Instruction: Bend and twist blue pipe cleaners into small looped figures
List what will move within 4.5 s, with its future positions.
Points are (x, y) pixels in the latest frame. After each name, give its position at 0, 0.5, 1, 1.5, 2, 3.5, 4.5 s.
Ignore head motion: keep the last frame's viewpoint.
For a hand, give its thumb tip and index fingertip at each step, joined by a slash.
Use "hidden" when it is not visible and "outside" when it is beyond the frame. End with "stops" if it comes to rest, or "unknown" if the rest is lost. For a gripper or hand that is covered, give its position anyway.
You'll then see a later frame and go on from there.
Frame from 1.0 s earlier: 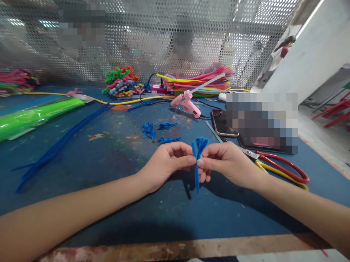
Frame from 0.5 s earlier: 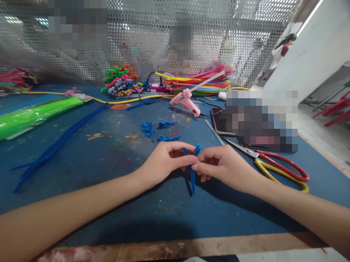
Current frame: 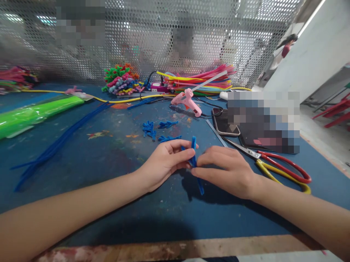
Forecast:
blue looped pipe cleaner figure: (195, 162) (195, 156) (194, 157) (196, 153) (190, 148) (201, 142) (201, 143)
left hand: (199, 153)/(196, 150) (200, 161)/(195, 152) (201, 165)/(193, 155) (202, 166)/(192, 159) (198, 157)/(189, 152) (197, 144)/(198, 152) (199, 150)/(194, 155)
right hand: (201, 174)/(194, 176) (199, 166)/(202, 162) (212, 165)/(202, 164) (204, 159)/(202, 160) (202, 161)/(190, 160) (200, 147)/(200, 158) (200, 151)/(199, 157)

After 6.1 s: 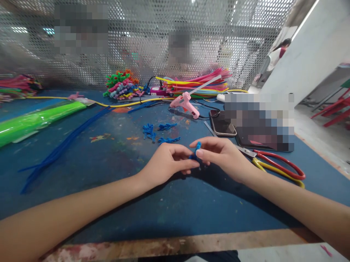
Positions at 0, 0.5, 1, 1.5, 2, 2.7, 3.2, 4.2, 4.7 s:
blue looped pipe cleaner figure: (196, 153) (192, 146) (189, 148) (190, 145) (188, 149) (190, 153) (189, 156) (186, 156) (188, 154)
left hand: (200, 165)/(195, 166) (188, 139)/(182, 145) (197, 154)/(190, 148) (184, 145)/(178, 143) (189, 150)/(186, 153) (193, 153)/(192, 156) (195, 162)/(193, 161) (195, 161)/(191, 158) (197, 161)/(193, 156)
right hand: (196, 153)/(194, 152) (201, 144)/(202, 147) (196, 157)/(194, 154) (202, 150)/(198, 153) (198, 156)/(196, 159) (202, 158)/(195, 154) (201, 166)/(198, 164) (199, 164)/(194, 167) (195, 161)/(192, 169)

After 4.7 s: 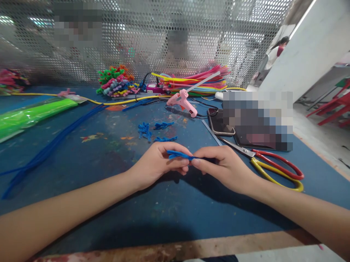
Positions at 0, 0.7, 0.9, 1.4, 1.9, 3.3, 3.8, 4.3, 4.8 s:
blue looped pipe cleaner figure: (185, 156) (194, 158) (192, 158) (192, 157) (191, 156) (191, 169) (187, 177) (193, 151) (195, 159)
left hand: (194, 164)/(190, 158) (195, 163)/(189, 159) (198, 169)/(193, 159) (198, 163)/(189, 160) (196, 162)/(190, 156) (183, 168)/(194, 169) (196, 185)/(186, 194) (196, 155)/(191, 158) (200, 171)/(189, 157)
right hand: (192, 163)/(189, 172) (193, 165)/(196, 149) (193, 164)/(197, 143) (194, 158)/(195, 163) (192, 161)/(196, 163) (195, 168)/(194, 176) (203, 200)/(198, 189) (199, 151)/(195, 144) (194, 164)/(199, 170)

